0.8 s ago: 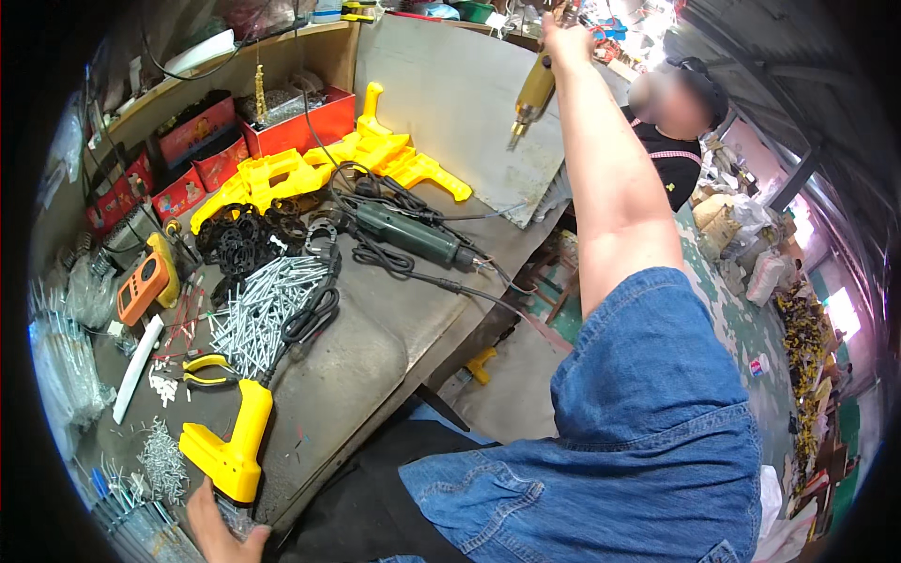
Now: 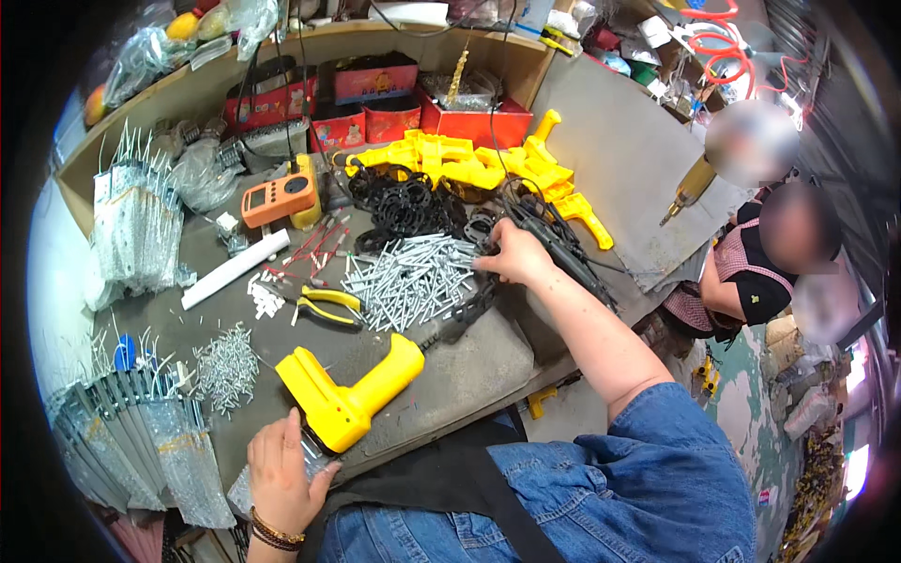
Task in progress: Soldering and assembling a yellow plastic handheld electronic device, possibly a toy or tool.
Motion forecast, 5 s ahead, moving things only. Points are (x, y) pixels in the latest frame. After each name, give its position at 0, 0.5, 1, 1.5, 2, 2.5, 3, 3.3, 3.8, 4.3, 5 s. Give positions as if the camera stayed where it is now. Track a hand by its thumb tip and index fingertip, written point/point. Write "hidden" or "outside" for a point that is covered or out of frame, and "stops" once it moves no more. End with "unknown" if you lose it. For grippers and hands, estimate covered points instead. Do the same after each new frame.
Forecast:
yellow handheld tool with wrapped blade and black cord: (335, 408) (304, 394) (271, 357) (272, 352) (272, 352) (277, 353) (274, 354) (275, 351) (272, 351) (276, 345) hidden
bubble-wrapped metal heating blade with white wires: (189, 462) (189, 462) (189, 462) (186, 452) (331, 439) stops
left hand: (330, 470)/(289, 413) (312, 454)/(264, 400) (297, 419)/(244, 375) (200, 432)/(166, 423) (363, 454)/(340, 433) (278, 415)/(246, 380) (276, 419)/(243, 387) (277, 416)/(242, 381) (280, 412)/(238, 377) (293, 400)/(241, 359) (303, 544)/(279, 529)
right hand: (477, 266)/(500, 243) (460, 128)/(443, 125) (301, 182)/(288, 166) (305, 176)/(293, 164) (281, 176)/(285, 163) (279, 181)/(284, 165) (276, 187)/(283, 174) (281, 185)/(284, 173) (280, 181)/(282, 169) (287, 176)/(291, 164) (232, 554)/(195, 512)

